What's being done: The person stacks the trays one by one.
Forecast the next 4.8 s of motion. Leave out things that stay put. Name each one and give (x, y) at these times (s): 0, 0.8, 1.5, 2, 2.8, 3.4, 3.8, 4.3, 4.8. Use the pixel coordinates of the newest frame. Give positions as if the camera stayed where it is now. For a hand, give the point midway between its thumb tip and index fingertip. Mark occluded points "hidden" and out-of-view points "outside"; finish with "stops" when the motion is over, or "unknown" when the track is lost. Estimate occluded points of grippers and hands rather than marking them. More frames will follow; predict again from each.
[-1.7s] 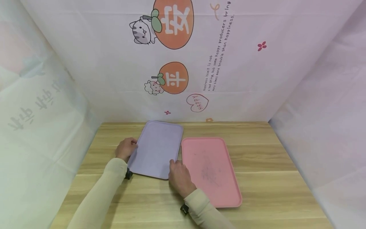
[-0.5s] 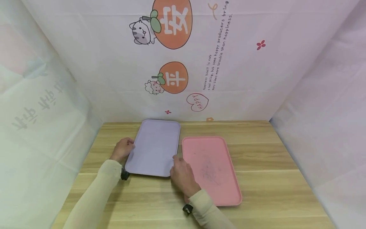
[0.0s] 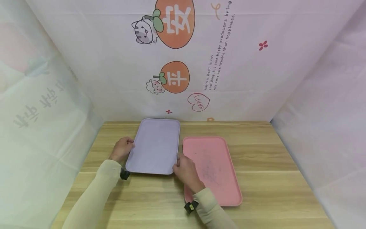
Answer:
purple tray: (154, 146) (155, 147) (155, 148) (156, 149) (161, 151) (169, 151) (174, 152) (179, 154) (183, 155)
left hand: (137, 144) (137, 145) (136, 147) (138, 148) (142, 149) (149, 148) (153, 149) (158, 150) (162, 152)
right hand: (180, 160) (184, 153) (183, 150) (184, 148) (190, 148) (197, 147) (201, 147) (206, 149) (209, 150)

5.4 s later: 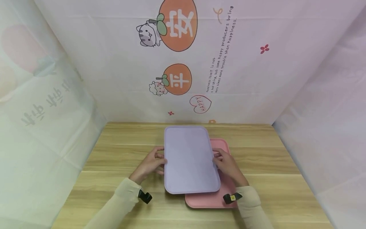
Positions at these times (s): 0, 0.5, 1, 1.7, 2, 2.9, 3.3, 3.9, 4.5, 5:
purple tray: (190, 159) (194, 160) (198, 162) (203, 164) (205, 165) (210, 167) (211, 168) (211, 169) stops
left hand: (170, 155) (173, 155) (177, 156) (183, 159) (184, 160) (189, 162) (190, 164) stops
right hand: (216, 154) (220, 155) (224, 157) (229, 160) (231, 160) (237, 162) (237, 163) (237, 164) stops

